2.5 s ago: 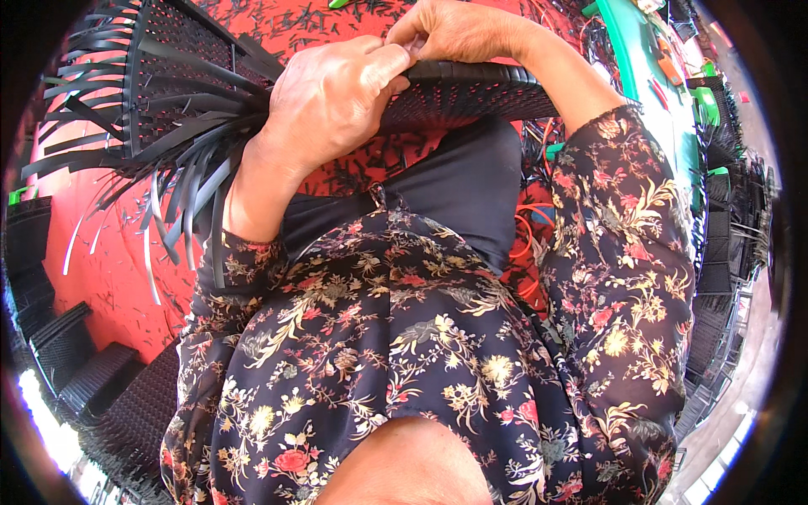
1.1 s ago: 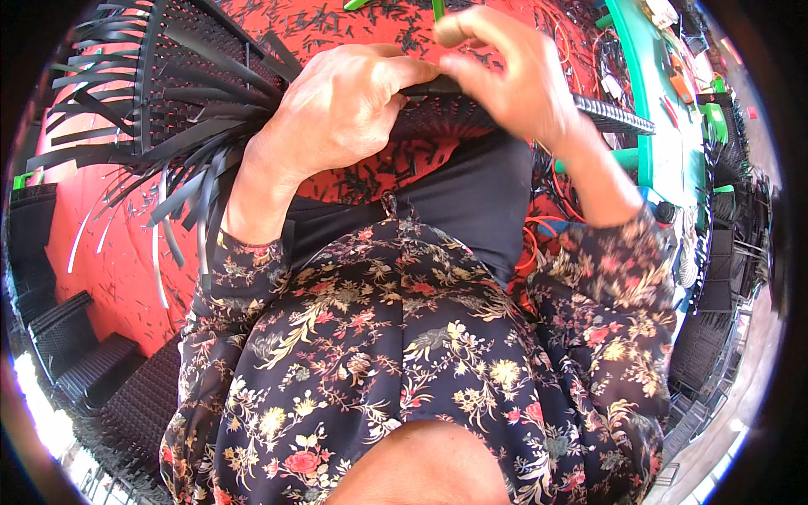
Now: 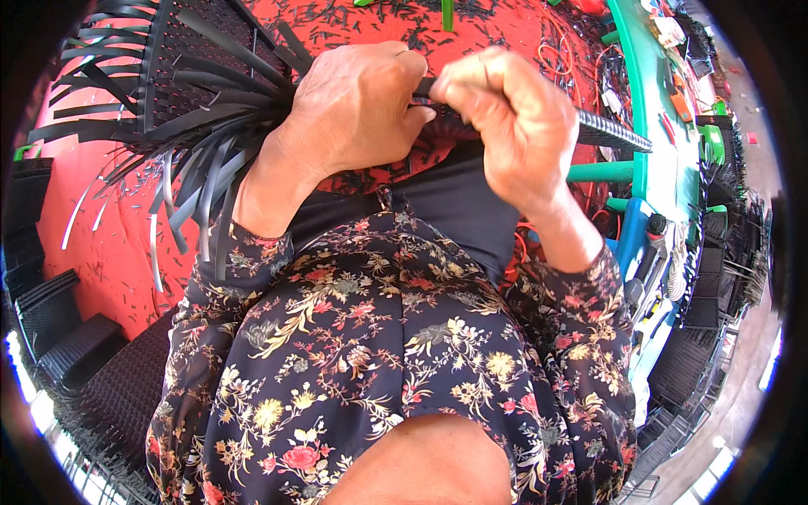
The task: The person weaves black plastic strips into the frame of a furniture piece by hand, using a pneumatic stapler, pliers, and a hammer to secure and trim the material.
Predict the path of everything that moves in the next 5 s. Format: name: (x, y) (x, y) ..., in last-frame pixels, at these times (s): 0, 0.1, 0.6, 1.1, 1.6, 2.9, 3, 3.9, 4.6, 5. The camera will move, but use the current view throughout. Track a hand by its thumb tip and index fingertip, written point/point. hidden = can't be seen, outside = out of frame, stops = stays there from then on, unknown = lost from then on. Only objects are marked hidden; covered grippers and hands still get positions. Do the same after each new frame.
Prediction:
black woven chair frame: (442, 124) (451, 119) (466, 114) (457, 113) (456, 111) (459, 99) (463, 99) (480, 131) (505, 122) (503, 117)
gray pneumatic stapler: (650, 250) (650, 250) (650, 250) (650, 250) (650, 250) (660, 258) (671, 247) (594, 174) (607, 197) (662, 215)
left hand: (417, 100)/(412, 79) (428, 102)/(413, 77) (432, 97)/(421, 70) (417, 91)/(423, 69) (392, 59)/(399, 47) (433, 64)/(437, 45) (437, 63)/(440, 47) (476, 76)/(490, 64) (484, 80)/(487, 71) (481, 88)/(490, 73)
right hand: (451, 81)/(455, 87) (450, 46)/(453, 53) (420, 30)/(431, 34) (416, 47)/(423, 48) (510, 108)/(536, 65) (651, 255)/(652, 252) (654, 253)/(655, 234) (601, 216)/(589, 172) (611, 212)/(594, 193) (655, 222)/(643, 210)

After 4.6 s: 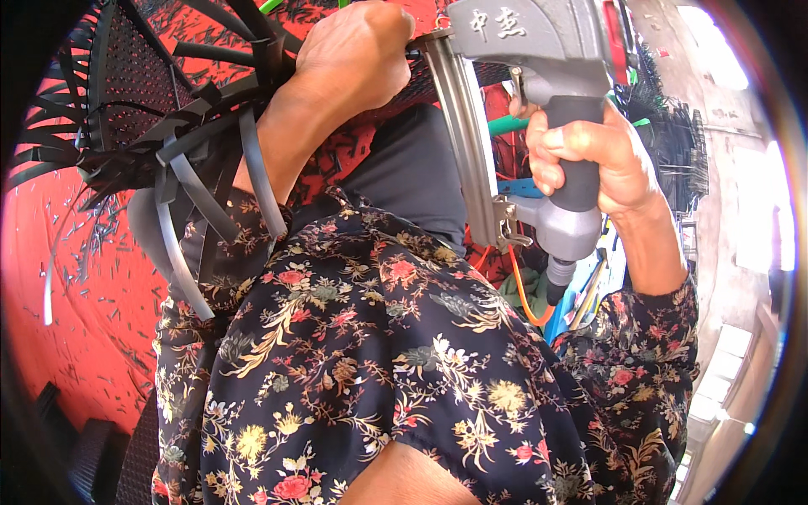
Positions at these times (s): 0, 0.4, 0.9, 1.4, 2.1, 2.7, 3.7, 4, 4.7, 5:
black woven chair frame: (414, 86) (411, 83) (379, 83) (333, 71) (321, 70) (334, 68) (358, 76) (325, 61) (311, 65) (319, 62)
gray pneumatic stapler: (549, 95) (609, 115) (591, 181) stops
wooden-handled hammer: (605, 290) (605, 290) (605, 290) (608, 294) (628, 188) outside (608, 276) (586, 290) stops
yellow-handled cutting pliers: (602, 313) (602, 313) (602, 313) (602, 313) (602, 313) (602, 313) (602, 313) (607, 310) (621, 306) (628, 159)
left hand: (384, 51)/(384, 41) (382, 61)/(388, 45) (313, 33)/(307, 22) (234, 14)/outside (294, 31)/outside (325, 10)/outside outside (216, 1)/outside outside outside
right hand: (551, 131)/(526, 122) (595, 136)/(578, 129) (577, 182)/(602, 173) (607, 269)/(616, 267) (617, 192)/(630, 172) (458, 52)/(437, 3) (593, 278)/(604, 270) (606, 283)/(614, 288) (623, 294)/(625, 294) (626, 161)/(632, 132)

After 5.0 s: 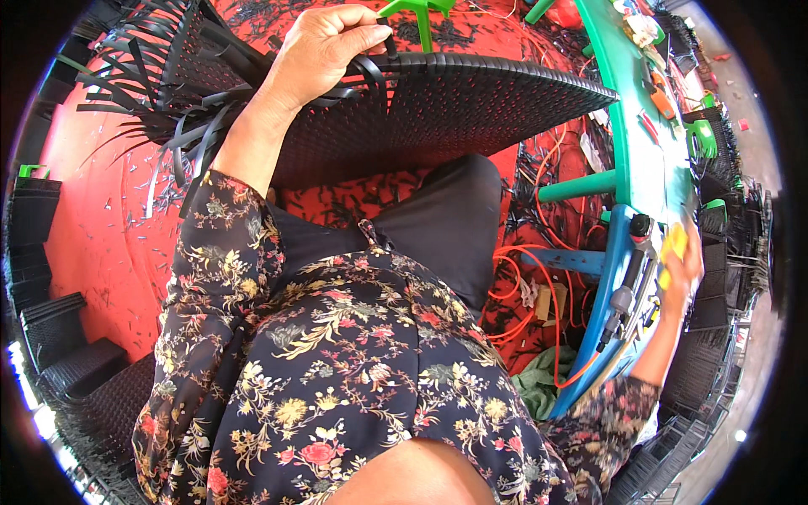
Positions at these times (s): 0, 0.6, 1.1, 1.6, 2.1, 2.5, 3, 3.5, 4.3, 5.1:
black woven chair frame: (410, 114) (413, 121) (414, 117) (413, 124) (416, 127) (413, 137) (443, 142) (464, 143) (462, 140) (450, 137)
yellow-handled cutting pliers: (674, 246) (490, 84) (482, 71) (656, 329) hidden hidden hidden hidden hidden hidden
left hand: (375, 32)/(379, 38) (417, 42)/(413, 41) (404, 28)/(405, 32) (410, 75)/(433, 36) (397, 24)/(427, 3) (425, 40)/outside (419, 105)/(420, 97) (434, 125)/(429, 105) (423, 121)/(443, 100) (405, 119)/(438, 101)
right hand: (672, 248)/(684, 218) (522, 104)/(492, 56) (510, 84)/(478, 50) (654, 327)/(668, 325) (523, 133)/(526, 86) (446, 98)/(449, 61) (483, 57)/(464, 90) (462, 16)/(465, 63) (399, 54)/(410, 55) (430, 73)/(417, 75)

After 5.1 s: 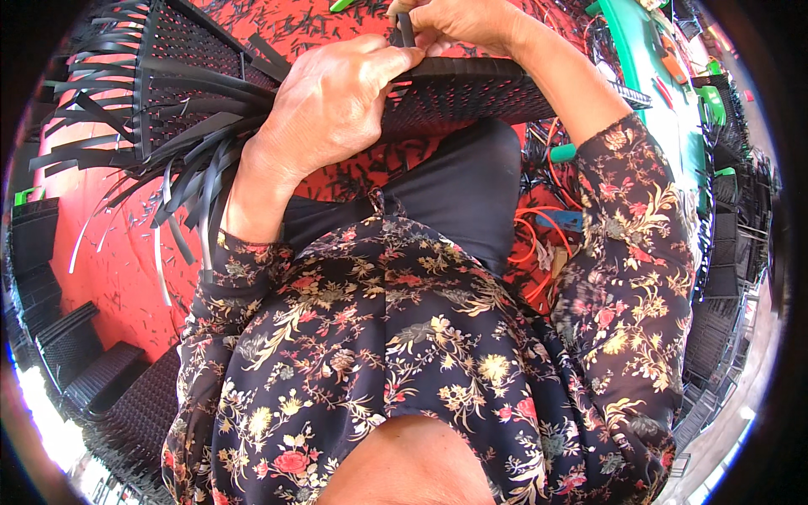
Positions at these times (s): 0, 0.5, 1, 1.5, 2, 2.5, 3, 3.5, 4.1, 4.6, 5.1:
black woven chair frame: (429, 95) (418, 99) (386, 119) (407, 115) (446, 99) (446, 95) (431, 92) (441, 84) (444, 81) (453, 92) (467, 102)
gray pneumatic stapler: (657, 230) (657, 230) (657, 230) (657, 230) (657, 230) (657, 230) (657, 230) (673, 218) (662, 221) (558, 155) (535, 170)
left hand: (377, 81)/(411, 57) (372, 75)/(407, 53) (369, 77)/(405, 47) (389, 83)/(402, 59) (414, 82)/(394, 67) (415, 77)/(400, 65) (380, 62)/(387, 41) (371, 61)/(372, 39) (409, 73)/(404, 58) (433, 72)/(430, 55) (445, 84)/(448, 65)
right hand: (407, 29)/(393, 33) (408, 38)/(383, 28) (399, 102)/(400, 96) (424, 133)/(442, 137) outside (375, 8)/(395, 14) (512, 72)/(531, 36) (653, 164)/(685, 175) (642, 214)/(650, 220) (573, 203)/(559, 156) (564, 212)/(553, 165)

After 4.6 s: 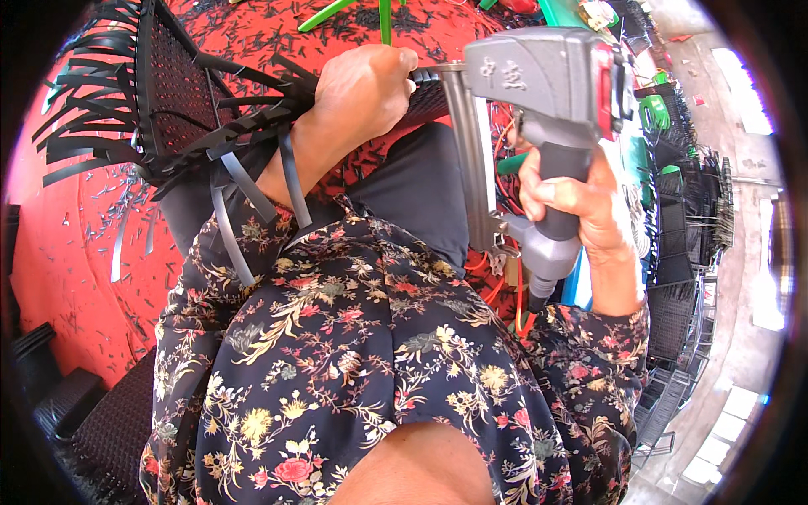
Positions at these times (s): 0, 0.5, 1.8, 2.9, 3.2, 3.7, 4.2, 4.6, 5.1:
black woven chair frame: (423, 101) (435, 111) (396, 85) (362, 74) (360, 81) (365, 73) (381, 73) (391, 85) (358, 85)
gray pneumatic stapler: (543, 133) (535, 140) (598, 207) (604, 216) stops
wooden-handled hammer: (606, 297) (606, 297) (606, 297) (585, 315) (636, 289) (489, 30) (600, 154) (603, 303) (584, 309)
left hand: (406, 83)/(404, 67) (415, 94)/(419, 77) (320, 20)/(313, 18) (300, 1)/outside (327, 2)/outside outside outside outside outside
right hand: (543, 184)/(525, 150) (536, 193)/(519, 158) (590, 204)/(611, 204) (583, 316)/(596, 313) (625, 295)/(639, 289) (492, 106)/(495, 44) (585, 180)/(607, 149) (592, 299)/(610, 298) (591, 346)/(601, 349)

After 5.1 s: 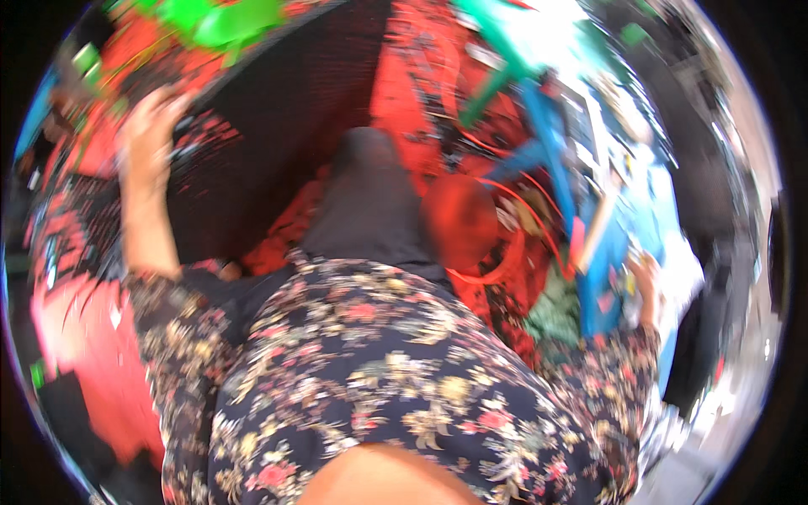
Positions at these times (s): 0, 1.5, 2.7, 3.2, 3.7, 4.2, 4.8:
black woven chair frame: (259, 145) (230, 150) (274, 138) (293, 127) (289, 122) (268, 129) (271, 132)
yellow-handled cutting pliers: (634, 271) (631, 186) hidden hidden hidden hidden hidden
left hand: (180, 98)/(182, 86) (201, 116)/(205, 87) (244, 124)/(243, 122) (271, 134)/(250, 133) (265, 134)/(258, 107) (251, 136)/(239, 116) (254, 134)/(243, 116)
right hand: (631, 257)/(645, 256) (627, 190)/(640, 189) (234, 62)/(235, 88) (209, 56)/(230, 80) (227, 89)/(246, 83) (158, 454)/(140, 439) unknown

